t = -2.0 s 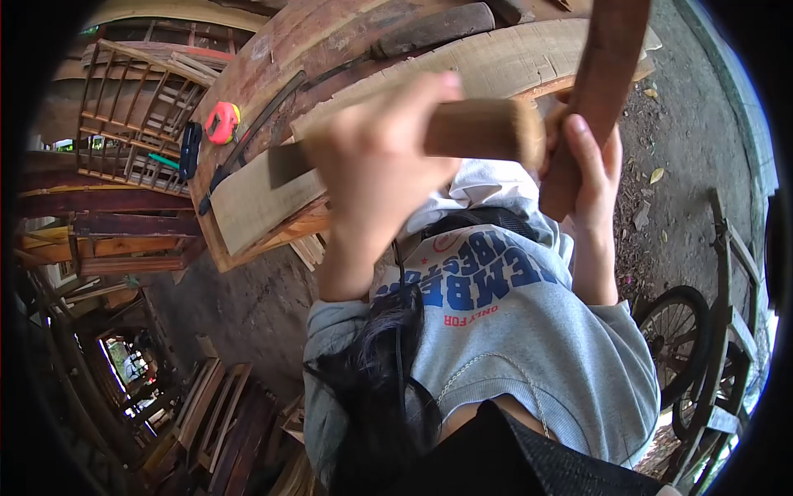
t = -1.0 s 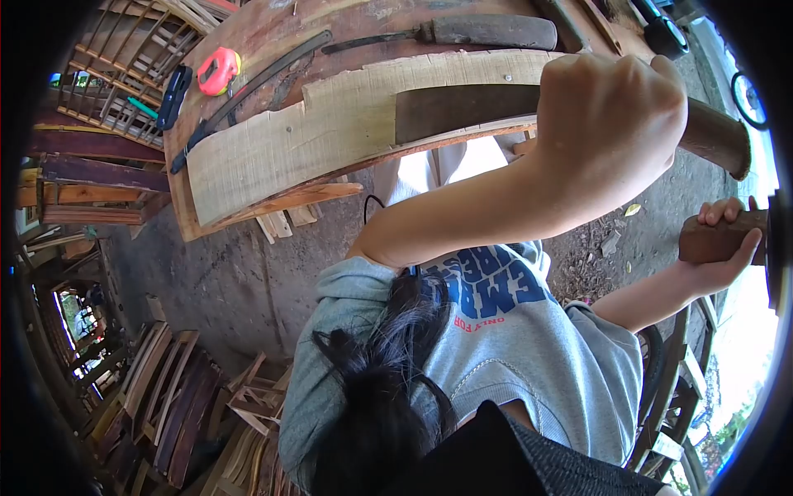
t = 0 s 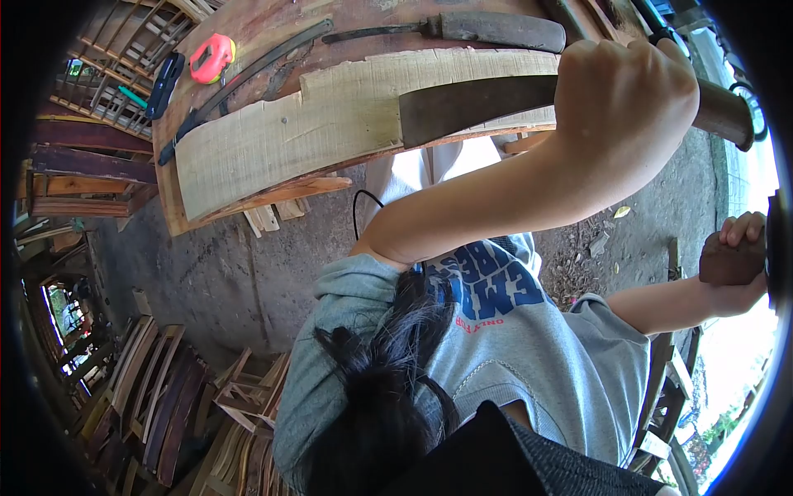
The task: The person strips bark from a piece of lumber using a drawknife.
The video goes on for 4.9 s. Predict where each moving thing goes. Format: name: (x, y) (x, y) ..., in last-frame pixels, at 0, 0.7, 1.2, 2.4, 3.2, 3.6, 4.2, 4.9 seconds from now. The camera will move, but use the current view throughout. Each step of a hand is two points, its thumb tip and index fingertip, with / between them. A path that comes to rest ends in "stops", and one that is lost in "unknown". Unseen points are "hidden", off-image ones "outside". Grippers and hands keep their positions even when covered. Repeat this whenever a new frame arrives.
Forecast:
wide chisel with wooden handle: (543, 91) (544, 91) (543, 93) (542, 97) (544, 105) (547, 110) (548, 113) (543, 118)
dark wooden mallet block: (739, 259) (741, 261) (738, 218) (732, 216) (719, 193) (724, 202) (716, 200) (716, 205)
left hand: (650, 90)/(641, 89) (647, 90)/(638, 96) (648, 98)/(639, 93) (639, 104)/(632, 95) (629, 116)/(623, 114) (629, 129)/(622, 130) stops

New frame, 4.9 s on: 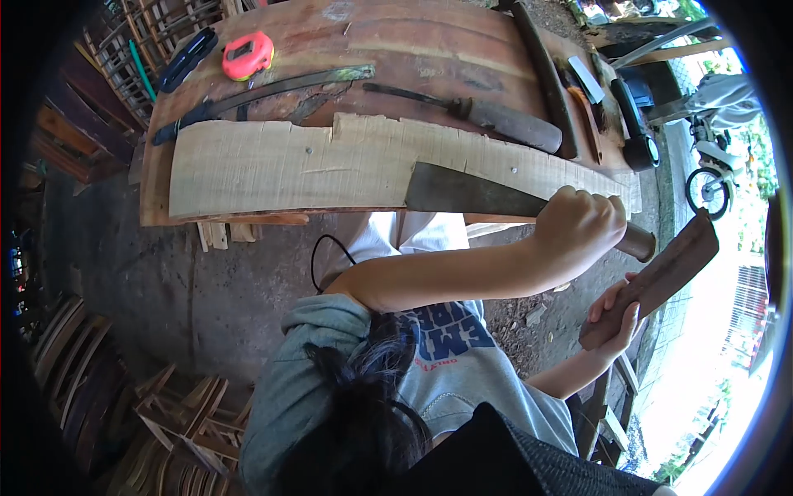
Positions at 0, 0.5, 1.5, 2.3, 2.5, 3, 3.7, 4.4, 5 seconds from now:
wide chisel with wooden handle: (528, 206) (531, 208) (517, 195) (494, 172) (482, 162) (447, 146) (540, 212) (543, 195) (540, 197)
dark wooden mallet block: (655, 280) (663, 289) (641, 274) (640, 273) (640, 267) (601, 230) (645, 284) (652, 285) (660, 301)
left hand: (592, 225)/(590, 224) (593, 226)/(589, 227) (584, 218)/(582, 216) (565, 192)/(561, 190) (556, 182)/(552, 179) (528, 157)/(531, 148) (611, 244)/(608, 236) (618, 212)/(611, 214) (599, 214)/(596, 218)
right hand: (640, 305)/(631, 272) (646, 309)/(638, 278) (624, 300)/(618, 269) (632, 288)/(617, 253) (621, 281)/(611, 248) (568, 262)/(569, 231) (643, 289)/(633, 266) (645, 293)/(636, 266) (659, 306)/(651, 275)

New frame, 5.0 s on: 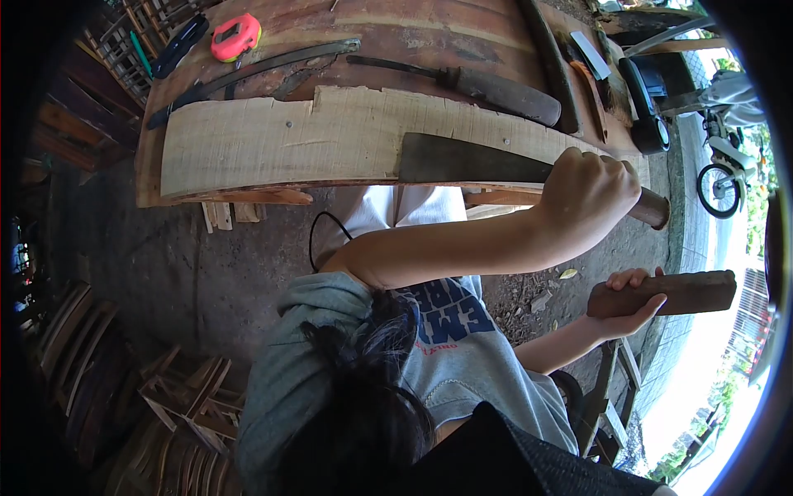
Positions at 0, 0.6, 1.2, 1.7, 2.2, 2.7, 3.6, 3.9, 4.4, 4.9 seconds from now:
wide chisel with wooden handle: (533, 171) (534, 166) (529, 162) (526, 170) (526, 173) (524, 173) (522, 174) (521, 172) (516, 169) (510, 168)
dark wooden mallet block: (665, 294) (677, 314) (692, 260) (707, 274) (706, 287) (690, 263) (683, 268) (681, 269) (679, 264) (661, 239)
left hand: (599, 192)/(595, 196) (608, 182)/(602, 182) (616, 185)/(612, 173) (610, 194)/(610, 183) (604, 198)/(601, 190) (597, 193)/(593, 189) (596, 196)/(587, 194) (598, 197)/(589, 193) (590, 192)/(585, 185) (583, 190)/(576, 185)
right hand: (663, 300)/(657, 265) (679, 322)/(680, 280) (680, 289)/(667, 232) (702, 300)/(677, 241) (703, 303)/(688, 257) (676, 291)/(663, 248) (677, 287)/(658, 245) (676, 290)/(658, 244) (671, 285)/(657, 247) (642, 276)/(631, 237)

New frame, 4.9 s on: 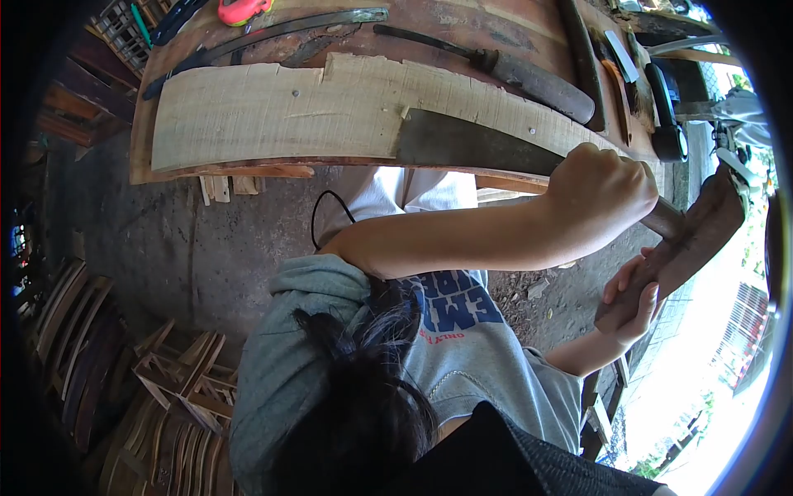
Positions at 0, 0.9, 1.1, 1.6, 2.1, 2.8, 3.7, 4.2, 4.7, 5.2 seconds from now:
wide chisel with wooden handle: (543, 162) (517, 142) (511, 139) (489, 119) (470, 102) (433, 84) (278, 61) (249, 60) (406, 118) (535, 156)
dark wooden mallet block: (679, 253) (667, 243) (676, 262) (678, 254) (652, 222) (642, 207) (592, 126) (656, 191) (652, 212) (688, 339)
left hand: (613, 194)/(609, 189) (594, 170)/(588, 170) (589, 172)/(584, 167) (577, 151)/(573, 146) (560, 134)/(560, 131) (523, 115)/(521, 109) (401, 63)/(407, 28) (353, 29)/(347, 9) (528, 169)/(544, 161) (607, 204)/(605, 197)
right hand: (659, 287)/(650, 246) (645, 275)/(636, 232) (671, 282)/(655, 233) (670, 274)/(651, 227) (626, 262)/(612, 210) (628, 241)/(614, 201) (526, 220)/(526, 153) (638, 203)/(562, 113) (619, 228)/(607, 196) (693, 350)/(699, 311)

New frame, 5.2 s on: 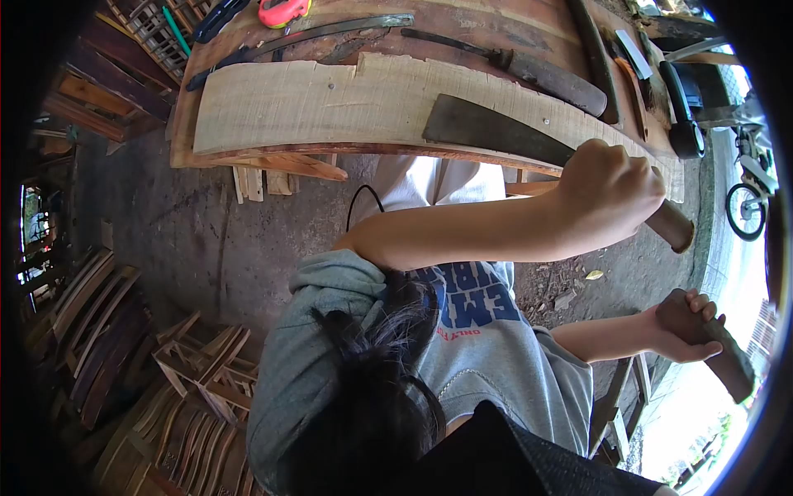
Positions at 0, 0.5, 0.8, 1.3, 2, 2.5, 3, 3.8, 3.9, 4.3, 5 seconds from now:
wide chisel with wooden handle: (554, 151) (533, 138) (504, 128) (434, 115) (337, 109) (301, 102) (296, 87) (553, 164) (548, 151) (551, 133) (524, 104)
dark wooden mallet block: (708, 341) (679, 256) (666, 248) (721, 286) (664, 231) (621, 159) (599, 145) (671, 253) (680, 264) (689, 286) (713, 245)
left hand: (624, 197)/(621, 189) (608, 174)/(606, 164) (581, 149)/(579, 144) (520, 131)/(521, 122) (443, 106)/(435, 94) (389, 89)/(385, 70) (377, 70)/(370, 56) (626, 239)/(624, 231) (614, 228)/(624, 217) (623, 197)/(641, 180) (628, 160)/(625, 143)
right hand: (712, 352)/(719, 312) (645, 295)/(637, 249) (652, 292)/(644, 237) (726, 304)/(721, 251) (634, 256)/(619, 185) (580, 216)/(561, 172) (520, 201)/(531, 150) (655, 262)/(644, 235) (665, 271)/(655, 244) (683, 329)/(686, 276) (688, 276)/(678, 222)

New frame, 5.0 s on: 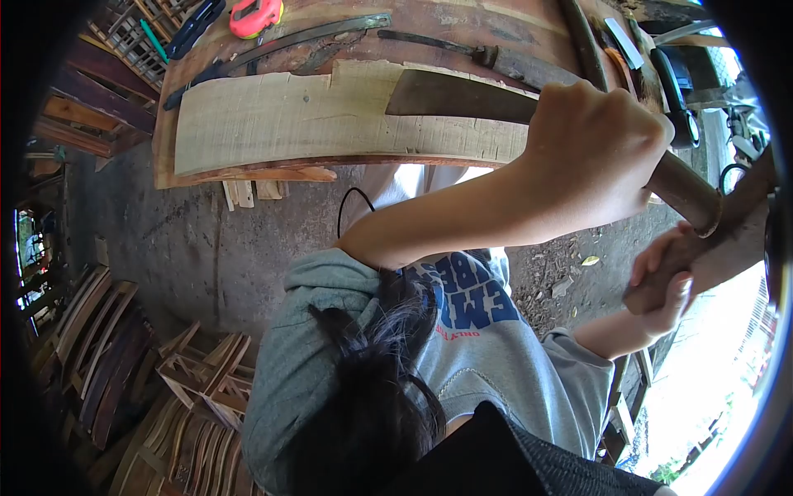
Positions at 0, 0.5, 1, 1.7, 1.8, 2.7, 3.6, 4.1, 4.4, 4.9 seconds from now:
wide chisel with wooden handle: (523, 110) (529, 115) (510, 99) (502, 90) (500, 87) (506, 98) (502, 102) (480, 97) (468, 89) (448, 86)
dark wooden mallet block: (711, 248) (714, 264) (735, 295) (729, 228) (737, 244) (739, 286) (706, 249) (711, 269) (717, 268) (697, 233)
left hand: (630, 167)/(627, 150) (620, 168)/(635, 148) (622, 153)/(620, 133) (621, 143)/(612, 117) (617, 143)/(612, 119) (606, 157)/(620, 135) (602, 160)/(612, 139) (580, 153)/(582, 130) (575, 137)/(569, 120) (550, 127)/(548, 108)
right hand: (687, 280)/(677, 224) (709, 299)/(695, 238) (753, 320)/(749, 245) (716, 264)/(693, 196) (746, 257)/(728, 187) (737, 302)/(737, 237) (680, 284)/(662, 223) (708, 285)/(695, 224) (710, 281)/(695, 213) (690, 245)/(680, 190)

